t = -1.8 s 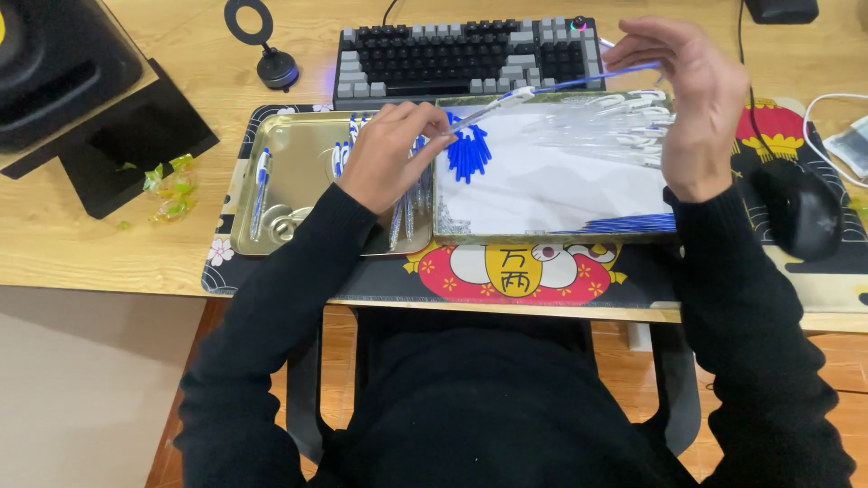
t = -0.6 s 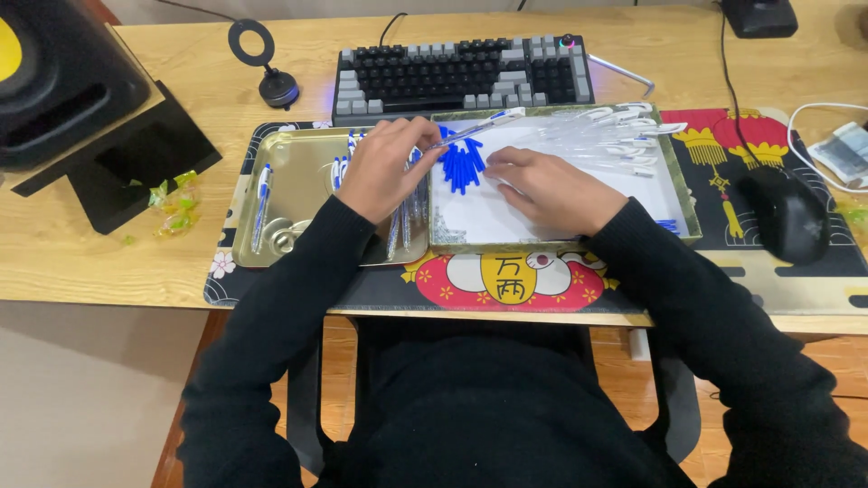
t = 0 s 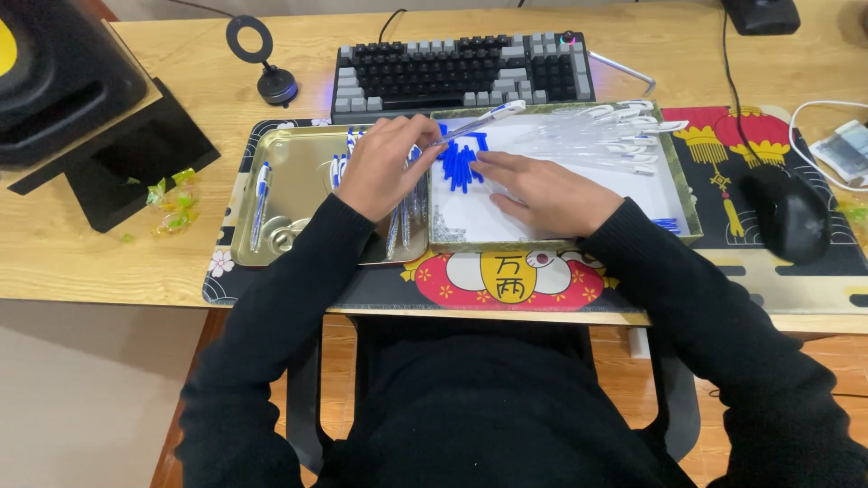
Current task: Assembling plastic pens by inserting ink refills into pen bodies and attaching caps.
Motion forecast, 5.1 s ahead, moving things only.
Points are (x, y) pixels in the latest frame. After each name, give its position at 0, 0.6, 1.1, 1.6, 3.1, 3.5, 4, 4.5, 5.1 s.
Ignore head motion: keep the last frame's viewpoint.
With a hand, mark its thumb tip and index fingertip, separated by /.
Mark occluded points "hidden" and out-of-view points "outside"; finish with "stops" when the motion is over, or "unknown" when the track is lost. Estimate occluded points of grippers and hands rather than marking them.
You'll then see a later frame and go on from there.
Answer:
clear pen barrel with white clip: (476, 123) (477, 123) (480, 126) (479, 128) (483, 125) (482, 132) (488, 146) (486, 165) (485, 148)
thin blue ink refill: (471, 126) (471, 126) (474, 129) (473, 131) (478, 128) (477, 133) (483, 147) (480, 164) (480, 149)
blue pen plunger cap: hidden hidden (511, 176) (513, 173) (554, 106) (543, 117) (550, 133) (544, 169) (536, 141)
left hand: (437, 150)/(440, 138) (438, 151)/(441, 139) (437, 154)/(443, 142) (438, 154)/(441, 142) (441, 153)/(439, 144) (443, 156)/(436, 147) (451, 166)/(446, 153) (446, 166)/(452, 157) (444, 163)/(448, 153)
right hand: (495, 196)/(475, 171) (497, 186)/(481, 163) (502, 182)/(499, 178) (516, 181)/(513, 161) (547, 106)/(535, 98) (544, 121)/(533, 115) (527, 139)/(516, 134) (527, 183)/(484, 159) (541, 138)/(511, 133)

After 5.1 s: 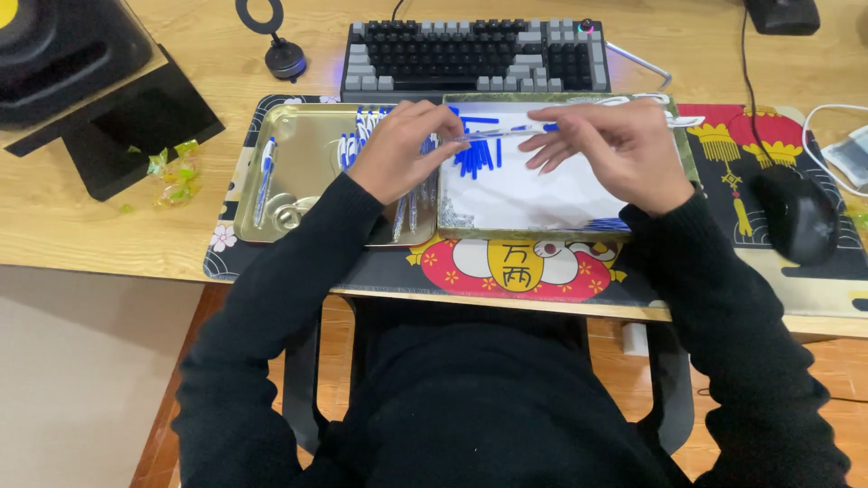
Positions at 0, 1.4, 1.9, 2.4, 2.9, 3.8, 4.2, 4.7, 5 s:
clear pen barrel with white clip: (502, 133) (509, 125) (508, 110) (510, 125) (496, 143) (522, 153) (501, 159) (512, 160) (519, 177)
thin blue ink refill: (496, 134) (504, 126) (503, 111) (505, 125) (491, 142) (516, 152) (496, 157) (506, 159) (513, 174)
blue pen plunger cap: (556, 127) (562, 112) (588, 93) (568, 119) (550, 151) (581, 159) (544, 175) (556, 168) (563, 197)
left hand: (457, 147)/(462, 137) (468, 148)/(462, 136) (462, 138)/(458, 126) (466, 136)/(457, 126) (469, 152)/(461, 134) (479, 158)/(473, 145) (471, 154)/(467, 143) (474, 157)/(477, 151) (479, 164)/(479, 158)
right hand: (562, 124)/(531, 118) (562, 115)/(540, 108) (611, 87)/(580, 85) (574, 109)/(558, 137) (552, 155)/(512, 142) (522, 161)/(508, 157) (535, 172)/(495, 166) (529, 217)/(507, 173) (523, 218)/(515, 191)

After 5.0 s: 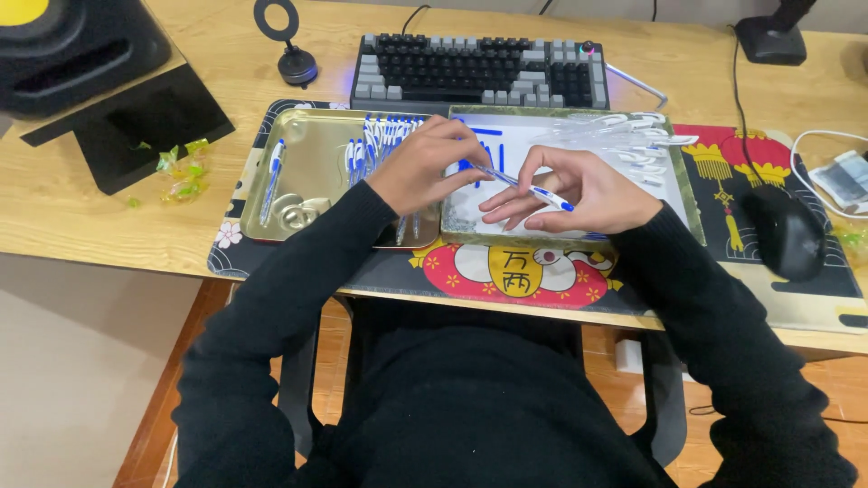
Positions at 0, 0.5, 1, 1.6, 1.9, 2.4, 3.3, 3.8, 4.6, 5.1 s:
blue pen plunger cap: (564, 206) (564, 193) (564, 179) hidden hidden hidden hidden hidden hidden hidden
left hand: (483, 172)/(484, 167) (480, 174)/(483, 171) (479, 171)/(482, 168) (406, 140)/(370, 170) (414, 156)/(377, 180) (436, 175)/(403, 163) (440, 190)/(452, 111) (431, 215)/(452, 126) (424, 222)/(453, 132) (423, 143)/(415, 149)
right hand: (526, 224)/(519, 199) (543, 192)/(492, 184) (528, 213)/(514, 189) (535, 166)/(530, 157) (551, 154)/(550, 160) (574, 178)/(571, 172) (570, 174)/(573, 182) (570, 185)/(564, 174) stops

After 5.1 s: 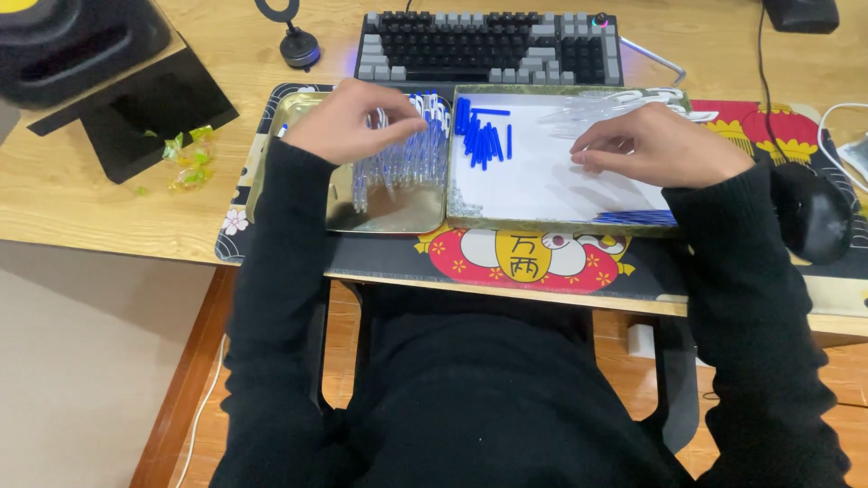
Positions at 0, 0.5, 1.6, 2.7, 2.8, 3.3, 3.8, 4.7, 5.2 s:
assembled blue and white pen: (273, 163) (273, 163) hidden (299, 137) (324, 142) (351, 140) hidden hidden hidden
left hand: (425, 124)/(418, 130) (382, 151)/(354, 168) (330, 90)/(298, 84) (313, 156)/(303, 144) (325, 147)/(317, 152) (356, 114)/(342, 132) (362, 109)/(348, 97) stops
right hand: (583, 165)/(576, 153) (582, 163)/(575, 152) (581, 160)/(576, 153) (583, 158)/(579, 155) (584, 157)/(579, 156) (586, 158)/(582, 156) (632, 183)/(635, 177) (646, 154)/(648, 143) (637, 164)/(636, 152)

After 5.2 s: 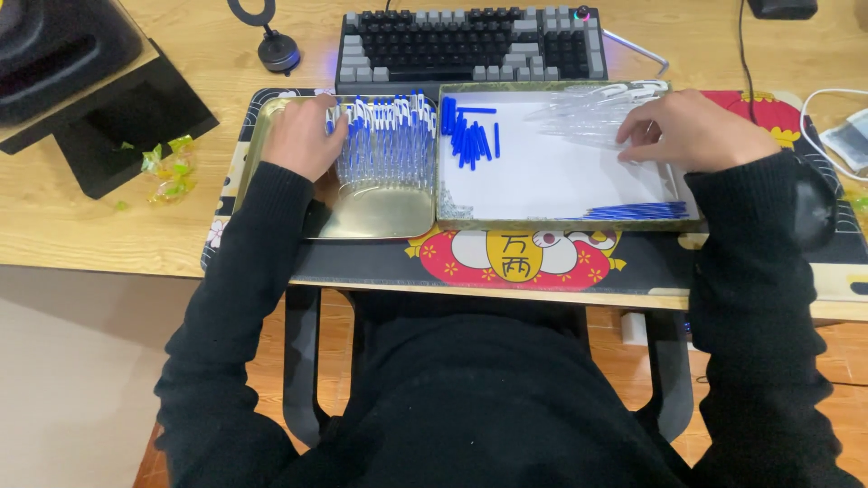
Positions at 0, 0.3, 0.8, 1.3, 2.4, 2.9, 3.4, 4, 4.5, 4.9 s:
clear pen barrel with white clip: hidden (618, 145) (606, 115) (535, 128) (484, 63) (484, 54) (482, 51) (479, 54) (485, 65) (538, 94)
small metal spring: hidden hidden hidden hidden hidden hidden (469, 213) (478, 172) (514, 135) (501, 141)
left hand: (347, 115)/(334, 103) (347, 116)/(332, 105) (334, 89)/(333, 83) (486, 140)/(498, 112) (446, 101)/(442, 86) (446, 104)/(442, 88) (444, 100)/(440, 89) (441, 99)/(439, 90) (448, 110)/(446, 94) (489, 139)/(494, 127)
right hand: (625, 158)/(623, 145) (628, 155)/(630, 151) (614, 128)/(613, 124) (543, 138)/(535, 129) (550, 156)/(545, 146) (482, 210)/(467, 195) (478, 222)/(465, 214) (486, 180)/(479, 173) (525, 134)/(524, 127) (507, 144)/(506, 127)

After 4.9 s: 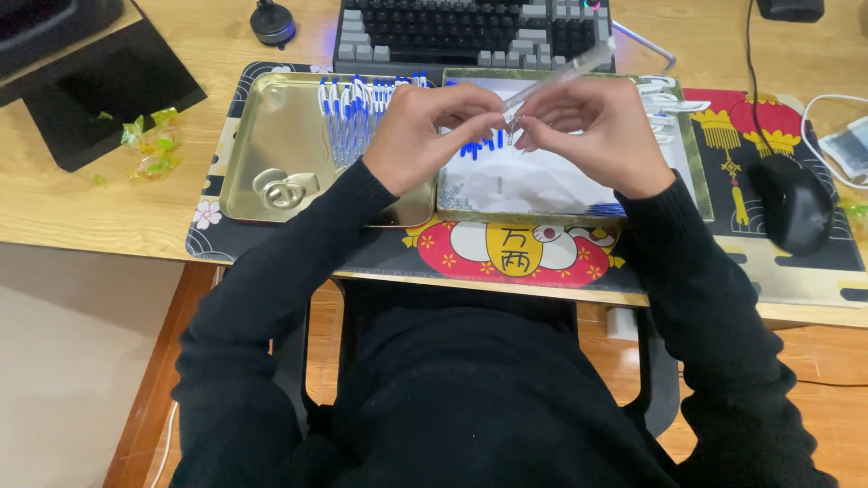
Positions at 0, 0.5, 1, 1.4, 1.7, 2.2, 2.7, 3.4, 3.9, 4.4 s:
clear pen barrel with white clip: (553, 79) (557, 98) (545, 63) (541, 65) (548, 76) (561, 85) (558, 71) (553, 80) (553, 87) (555, 96)
left hand: (500, 124)/(504, 112) (502, 130)/(504, 123) (488, 107)/(490, 98) (487, 107)/(488, 100) (491, 114)/(499, 117) (500, 124)/(507, 135) (489, 114)/(502, 122) (493, 121)/(501, 132) (490, 127)/(498, 136) (489, 127)/(497, 139)
right hand: (518, 131)/(517, 113) (503, 135)/(508, 117) (517, 166)/(517, 155) (493, 207)/(479, 201) (511, 130)/(513, 119) (504, 124)/(508, 114) (637, 27)/(643, 27) (584, 73)/(580, 41) (615, 191)/(624, 184) (640, 209)/(635, 212)

